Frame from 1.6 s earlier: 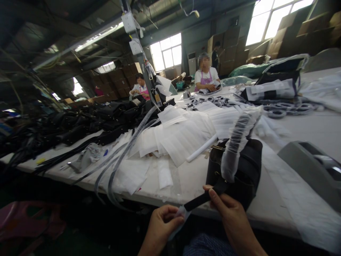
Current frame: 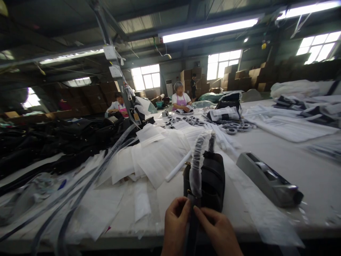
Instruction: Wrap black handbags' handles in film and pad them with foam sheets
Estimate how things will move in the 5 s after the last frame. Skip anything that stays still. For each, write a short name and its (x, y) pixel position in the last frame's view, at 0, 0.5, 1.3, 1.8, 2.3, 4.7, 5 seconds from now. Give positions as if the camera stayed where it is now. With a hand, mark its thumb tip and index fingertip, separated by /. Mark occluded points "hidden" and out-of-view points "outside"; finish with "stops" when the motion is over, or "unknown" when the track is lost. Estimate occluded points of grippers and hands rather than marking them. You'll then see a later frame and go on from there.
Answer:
black handbag: (206, 183) (204, 184) (202, 184) (204, 185) (208, 187) hidden (207, 195)
clear plastic film strip: (191, 220) (190, 220) (188, 215) (186, 222) (187, 230) hidden (194, 220)
piece of clear tape: hidden hidden hidden hidden hidden (296, 195) (260, 213)
left hand: (190, 199)/(191, 202) (187, 212)/(191, 218) (187, 225)/(192, 215) (172, 249)/(183, 235) (182, 221)/(184, 223) unknown
right hand: (193, 208)/(192, 220) (191, 209)/(189, 215) (191, 206)/(188, 223) (190, 206)/(189, 222) (192, 210)/(190, 227) (293, 190)/(298, 198) (263, 212)/(260, 215)

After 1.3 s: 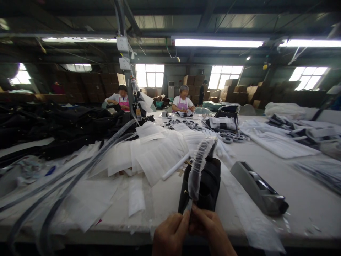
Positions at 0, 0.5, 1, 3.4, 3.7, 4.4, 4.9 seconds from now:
black handbag: (201, 185) (203, 186) (208, 188) hidden (205, 196) (204, 193) (206, 194)
clear plastic film strip: (187, 213) (184, 220) (186, 227) hidden (192, 218) (190, 225) (194, 225)
piece of clear tape: hidden hidden hidden (283, 204) (253, 217) (193, 220) (195, 232)
left hand: (186, 222)/(190, 213) (168, 245)/(180, 232) (183, 217)/(182, 220) unknown
right hand: (191, 204)/(186, 221) (191, 204)/(187, 219) (193, 207)/(188, 224) (281, 200)/(284, 208) (255, 216)/(252, 219) (194, 221)/(193, 230) (199, 233)/(194, 236)

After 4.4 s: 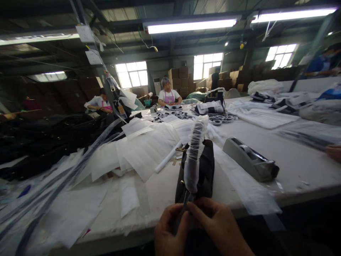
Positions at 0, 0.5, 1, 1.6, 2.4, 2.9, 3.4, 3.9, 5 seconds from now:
black handbag: (197, 174) (199, 174) (200, 177) (199, 179) (200, 178) (197, 178) (202, 174) (197, 172) (194, 181)
clear plastic film strip: (184, 210) (189, 209) (190, 211) (191, 212) (194, 211) (184, 203) (214, 207) (249, 184) hidden
piece of clear tape: (187, 204) (191, 215) (192, 217) hidden hidden hidden hidden hidden hidden
left hand: (188, 211)/(185, 208) (188, 211)/(185, 211) (190, 216)/(187, 225) (193, 220)/(191, 230) (190, 219)/(189, 229) (182, 204)/(182, 202) (195, 195)/(191, 182) (216, 210)/(221, 196) (180, 218)/(190, 176)
right hand: (188, 204)/(189, 214) (194, 215)/(191, 219) (193, 214)/(189, 213) (190, 212)/(187, 212) (193, 241)/(173, 212) (219, 201)/(214, 195) (225, 190)/(214, 180) (227, 173)/(216, 182) (215, 208)/(201, 173)

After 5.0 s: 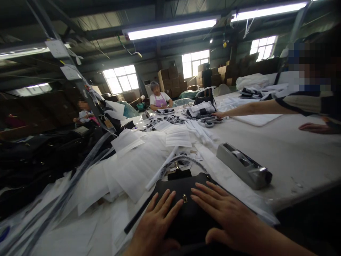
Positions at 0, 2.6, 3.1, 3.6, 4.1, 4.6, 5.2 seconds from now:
white foam sheet: (178, 137) (173, 183) (185, 197) (181, 200) (183, 195) (180, 193) (180, 192)
right hand: (210, 239)/(192, 199) (193, 197)/(182, 191) (199, 227)/(179, 212) (196, 229)/(178, 212) (193, 232)/(180, 209) (196, 214)/(185, 207) (195, 217)/(186, 214)

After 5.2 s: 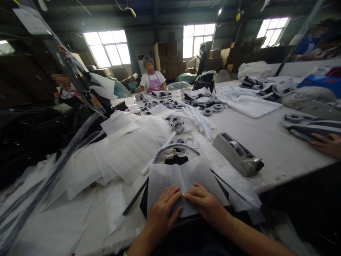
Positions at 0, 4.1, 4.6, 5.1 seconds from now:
black handbag: (180, 188) (177, 169) (176, 170) (178, 182)
white foam sheet: (182, 183) (178, 171) (180, 172) (181, 184)
right hand: (192, 201)/(182, 199) (192, 165)/(186, 167) (196, 168)/(184, 165) (193, 171)/(185, 170)

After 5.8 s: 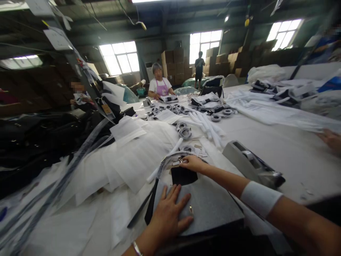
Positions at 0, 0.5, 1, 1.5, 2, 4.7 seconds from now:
black handbag: (192, 203) (190, 200) (188, 201) (185, 201) (184, 203) (180, 187)
white foam sheet: (197, 204) (199, 212) (198, 215) (182, 200) stops
left hand: (192, 220)/(191, 195) (193, 221)/(190, 199) (193, 220)/(189, 205) (195, 229)/(203, 215) (194, 232)/(201, 221) unknown
right hand: (180, 165)/(182, 164) (190, 201)/(186, 204) (193, 215)/(188, 209) (193, 214)/(188, 209) (191, 211)/(190, 212) outside

